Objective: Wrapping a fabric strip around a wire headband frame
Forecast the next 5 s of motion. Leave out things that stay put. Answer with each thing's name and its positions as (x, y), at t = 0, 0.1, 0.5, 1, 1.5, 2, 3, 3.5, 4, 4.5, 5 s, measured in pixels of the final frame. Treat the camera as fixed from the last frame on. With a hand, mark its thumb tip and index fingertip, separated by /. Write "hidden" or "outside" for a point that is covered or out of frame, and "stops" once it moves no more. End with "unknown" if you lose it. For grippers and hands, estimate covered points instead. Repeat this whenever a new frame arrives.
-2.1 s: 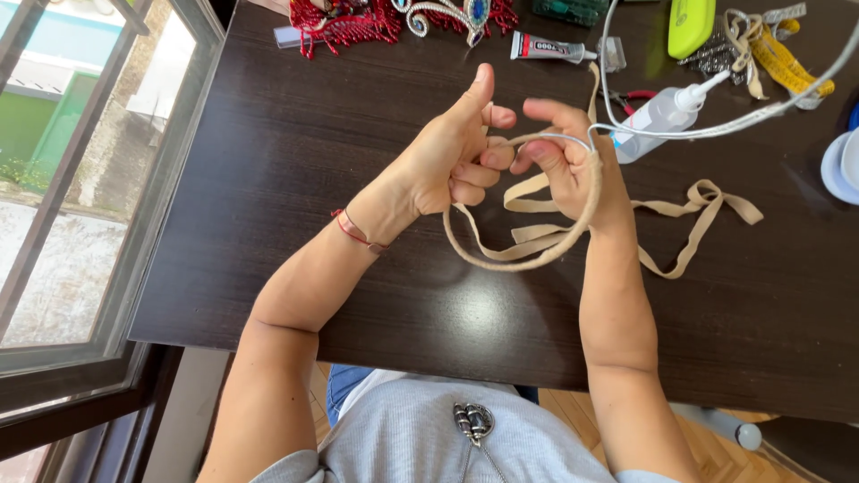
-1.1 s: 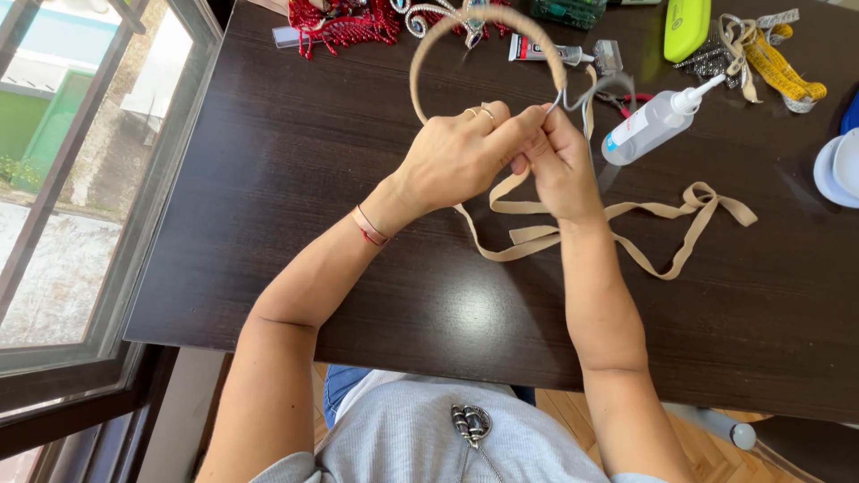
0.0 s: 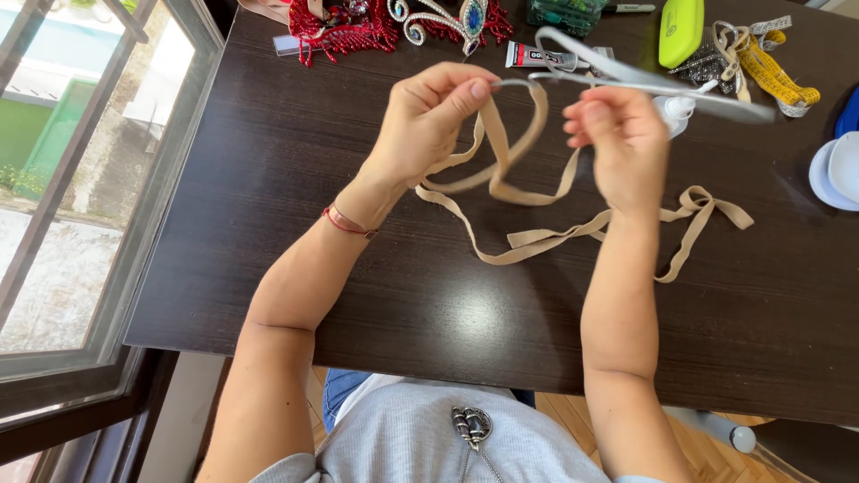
double-loop wire headband frame: (534, 81) (542, 89) (561, 114) (559, 111) (581, 133) (580, 132) (503, 162) (475, 110) (477, 109) (494, 123) (507, 147)
beige fabric strip: (523, 196) (518, 206) (544, 190) (550, 178) (533, 192) (531, 193) (555, 161) (530, 189) (496, 171) (501, 186) (501, 208)
left hand: (483, 87)/(493, 79) (491, 93)/(502, 98) (503, 112)/(521, 116) (503, 111)/(518, 118) (490, 84)/(501, 131) (476, 71)/(497, 127) (517, 203)/(535, 188) (505, 121)/(517, 116) (499, 116)/(503, 147) (515, 132)/(494, 164) (518, 164)/(510, 191)
right hand: (586, 105)/(583, 100) (546, 116)/(537, 108) (571, 133)/(574, 92) (581, 132)/(582, 89) (526, 147)/(530, 104) (530, 140)/(528, 136) (517, 198)/(513, 211) (584, 133)/(572, 138) (504, 127)/(529, 117) (514, 146)/(519, 146) (499, 158)/(504, 167)

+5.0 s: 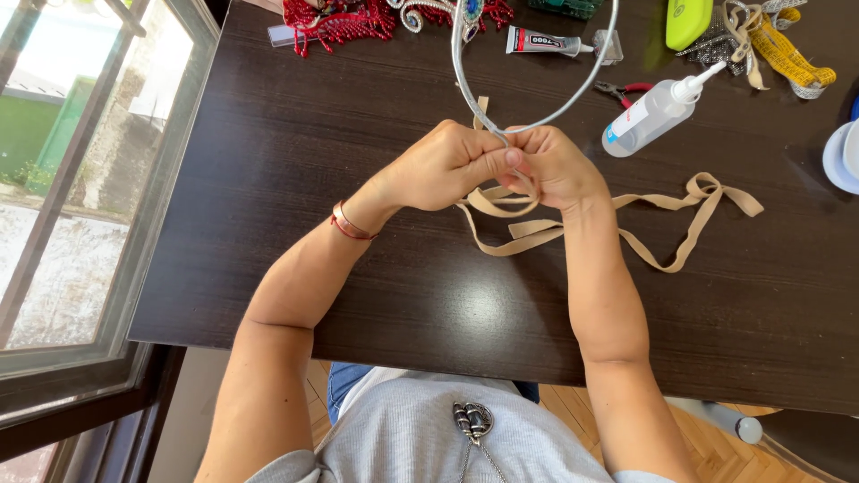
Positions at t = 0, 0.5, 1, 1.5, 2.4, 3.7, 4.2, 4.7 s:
double-loop wire headband frame: (505, 138) (470, 91) (474, 103) (487, 110) (455, 77) (506, 127) (390, 48) (332, 12)
beige fabric strip: (499, 201) (485, 157) (500, 136) (501, 183) (494, 147) (516, 199) (523, 115) (547, 125)
left hand: (515, 156)/(507, 184) (492, 88)/(487, 134) (499, 93)/(489, 134) (503, 117)/(499, 151) (477, 88)/(501, 89) (520, 142)/(523, 143) (392, 48)/(416, 68) outside/(350, 12)
right hand: (497, 150)/(503, 159) (498, 124)/(522, 115) (500, 138)/(524, 120) (508, 128)/(523, 126) (513, 122)/(516, 118) (501, 141)/(503, 141) (574, 116)/(562, 117) (576, 123)/(595, 94)

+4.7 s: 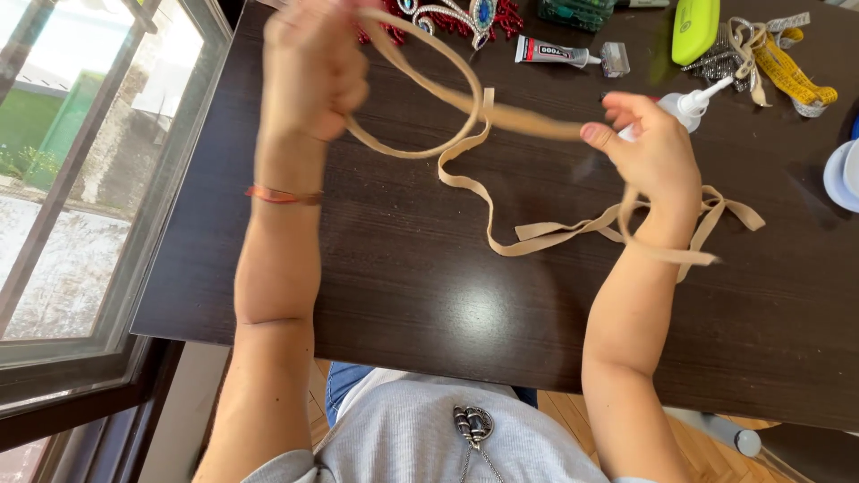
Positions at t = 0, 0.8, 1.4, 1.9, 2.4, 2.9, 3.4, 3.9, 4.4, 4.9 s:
double-loop wire headband frame: (352, 11) (492, 90) (500, 100) (522, 112) (525, 131) (497, 82) (497, 84) (521, 125) (513, 103) (484, 71)
beige fabric strip: (557, 130) (506, 181) (516, 182) (519, 226) (516, 217) (495, 169) (494, 165) (515, 189) (507, 177) (495, 137)
left hand: outside/(369, 12) (504, 99)/(514, 107) (509, 105)/(510, 141) (513, 131)/(511, 142) (526, 153)/(537, 143) (492, 102)/(508, 96) (492, 109)/(498, 94) (504, 145)/(490, 149) (503, 123)/(519, 123) (480, 98)/(491, 85)
right hand: (585, 130)/(604, 102) (511, 123)/(524, 123) (512, 124)/(520, 124) (534, 118)/(534, 126) (511, 139)/(510, 145) (497, 138)/(512, 129) (508, 116)/(507, 113) (514, 127)/(514, 133) (527, 98)/(544, 78) (483, 137)/(504, 113)

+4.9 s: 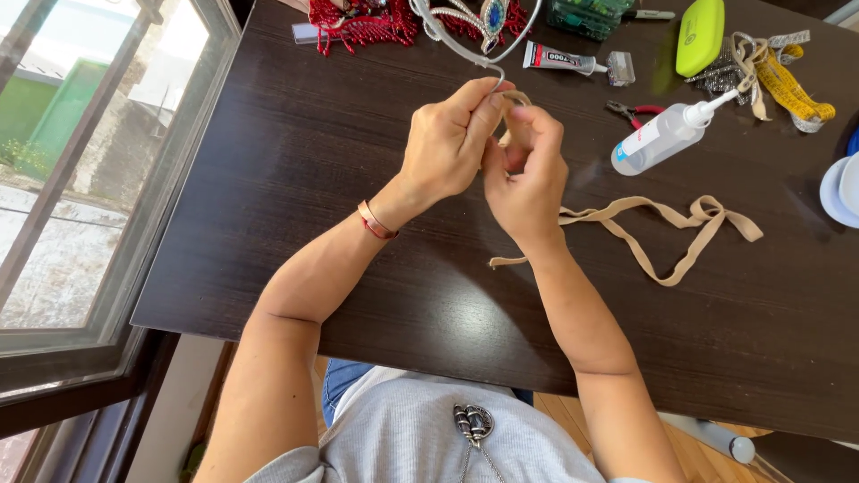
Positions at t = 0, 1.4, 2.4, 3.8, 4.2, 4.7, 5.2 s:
double-loop wire headband frame: (499, 75) (472, 49) (518, 88) (551, 115) (548, 133) (523, 103) (511, 84)
beige fabric strip: (507, 141) (526, 191) (502, 181) (508, 201) (508, 208) (511, 193) (513, 256)
left hand: (495, 101)/(505, 89) (467, 62)/(484, 68) (506, 108)/(525, 107) (517, 130)/(506, 136) (526, 152)/(539, 129) (512, 121)/(517, 127) (498, 107)/(503, 103)
right hand: (494, 140)/(517, 117) (546, 146)/(536, 144) (515, 127)/(537, 126) (551, 118)/(549, 121) (528, 144)/(516, 140) (547, 105)/(557, 93) (515, 128)/(517, 110)

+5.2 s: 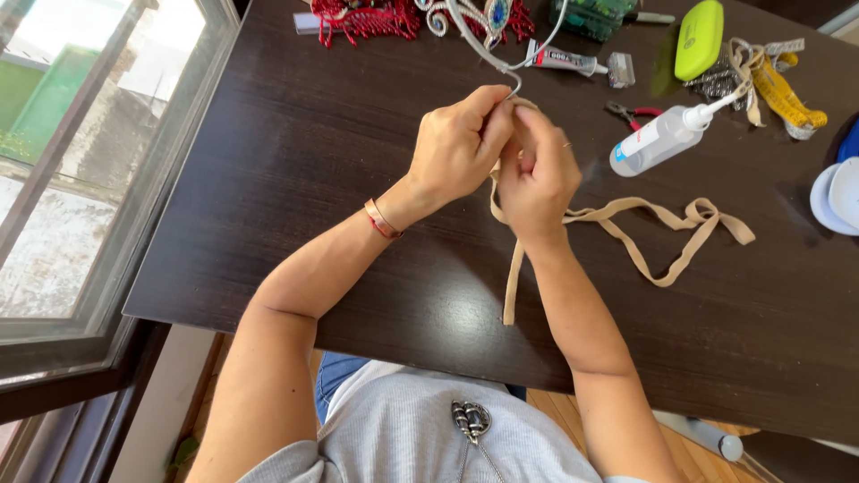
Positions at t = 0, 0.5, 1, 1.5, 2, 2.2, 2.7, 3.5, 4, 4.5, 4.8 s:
double-loop wire headband frame: (517, 83) (532, 110) (539, 112) (545, 123) (558, 147) (534, 106) (521, 80) (545, 113) (552, 137) (561, 140) (519, 59)
beige fabric strip: (514, 255) (513, 201) (515, 188) (518, 225) (513, 211) (503, 184) (483, 200) (514, 185) (512, 208) (511, 205) (523, 135)
left hand: (503, 106)/(508, 102) (512, 134)/(515, 134) (523, 135)/(512, 137) (526, 145)/(523, 142) (538, 166)/(542, 160) (515, 123)/(523, 127) (498, 105)/(506, 89) (516, 133)/(519, 140) (527, 152)/(516, 163) (533, 157)/(543, 149) (494, 76)/(504, 81)
right hand: (519, 127)/(522, 110) (531, 119)/(522, 123) (546, 115)/(546, 117) (542, 124)/(540, 129) (515, 165)/(524, 168) (532, 117)/(552, 93) (515, 138)/(525, 116) (544, 113)/(544, 115) (531, 128)/(530, 134) (524, 152)/(530, 154) (513, 149)/(507, 155)

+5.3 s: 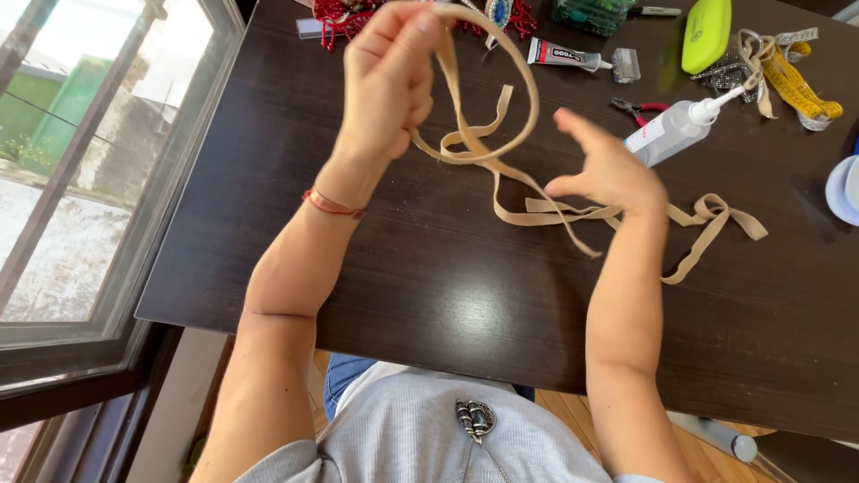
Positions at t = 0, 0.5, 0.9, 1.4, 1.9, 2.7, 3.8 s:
double-loop wire headband frame: (463, 11) (549, 96) (554, 99) (554, 101) (559, 110) (559, 113) (535, 83)
beige fabric strip: (483, 154) (551, 193) (546, 193) (547, 193) (548, 198) (550, 198) (530, 146)
left hand: (429, 18)/(445, 24) (524, 119)/(534, 119) (517, 122)/(540, 125) (519, 126)/(543, 125) (516, 132)/(538, 127) (519, 142)/(540, 108) (508, 119)/(524, 117)
right hand: (551, 194)/(560, 112) (545, 132)/(553, 109) (551, 122)/(554, 117) (551, 120)/(551, 116) (555, 126)/(545, 114) (561, 133)/(548, 118) (521, 133)/(535, 125)

